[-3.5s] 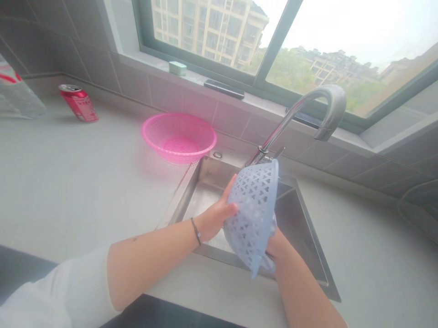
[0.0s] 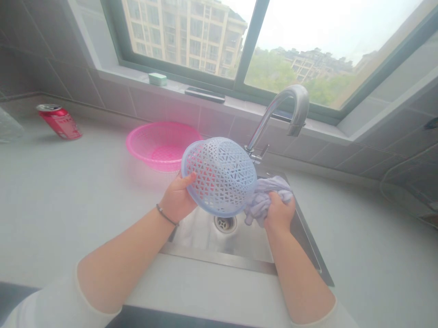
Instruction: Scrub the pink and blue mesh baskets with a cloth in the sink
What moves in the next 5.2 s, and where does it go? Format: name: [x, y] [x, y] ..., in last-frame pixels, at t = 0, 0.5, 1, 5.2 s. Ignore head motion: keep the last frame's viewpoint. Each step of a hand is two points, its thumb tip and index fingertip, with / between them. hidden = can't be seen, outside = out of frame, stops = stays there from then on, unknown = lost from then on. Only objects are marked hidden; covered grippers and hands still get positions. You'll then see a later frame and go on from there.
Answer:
blue mesh basket: [220, 176] [217, 198] [219, 198] [264, 181]
lavender checked cloth: [266, 197] [243, 203] [249, 204] [252, 239]
left hand: [201, 172]/[205, 158] [232, 207]/[231, 191] [226, 228]/[243, 206] [225, 215]/[239, 216]
right hand: [269, 191]/[276, 187] [238, 215]/[240, 208] [251, 196]/[259, 182] [271, 188]/[283, 187]

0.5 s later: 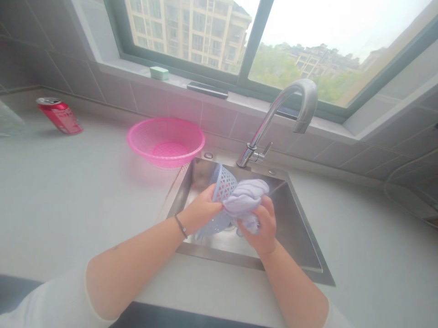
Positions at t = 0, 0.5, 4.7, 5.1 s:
blue mesh basket: [219, 196] [220, 195] [267, 179] [250, 172]
lavender checked cloth: [245, 200] [251, 202] [253, 237] [252, 231]
left hand: [233, 204]/[233, 189] [228, 225]/[245, 204] [226, 212]/[240, 214] [219, 214]/[237, 214]
right hand: [240, 213]/[242, 206] [253, 194]/[261, 180] [273, 186]/[286, 185] unknown

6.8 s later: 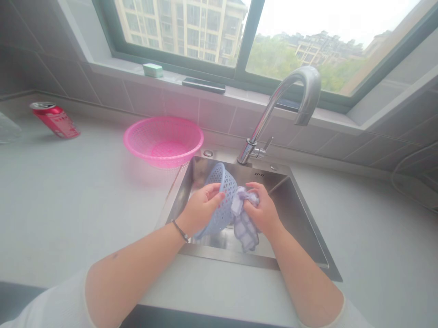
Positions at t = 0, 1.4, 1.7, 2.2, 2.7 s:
lavender checked cloth: [244, 217] [246, 225] [246, 223] [239, 199] [246, 208]
left hand: [228, 193]/[231, 188] [225, 223]/[237, 193] [226, 217]/[234, 192] [221, 209]/[231, 185] [228, 230]/[245, 197]
right hand: [245, 201]/[244, 186] [237, 198]/[233, 187] [242, 199]/[238, 187] [243, 198]/[245, 185] [249, 200]/[244, 194]

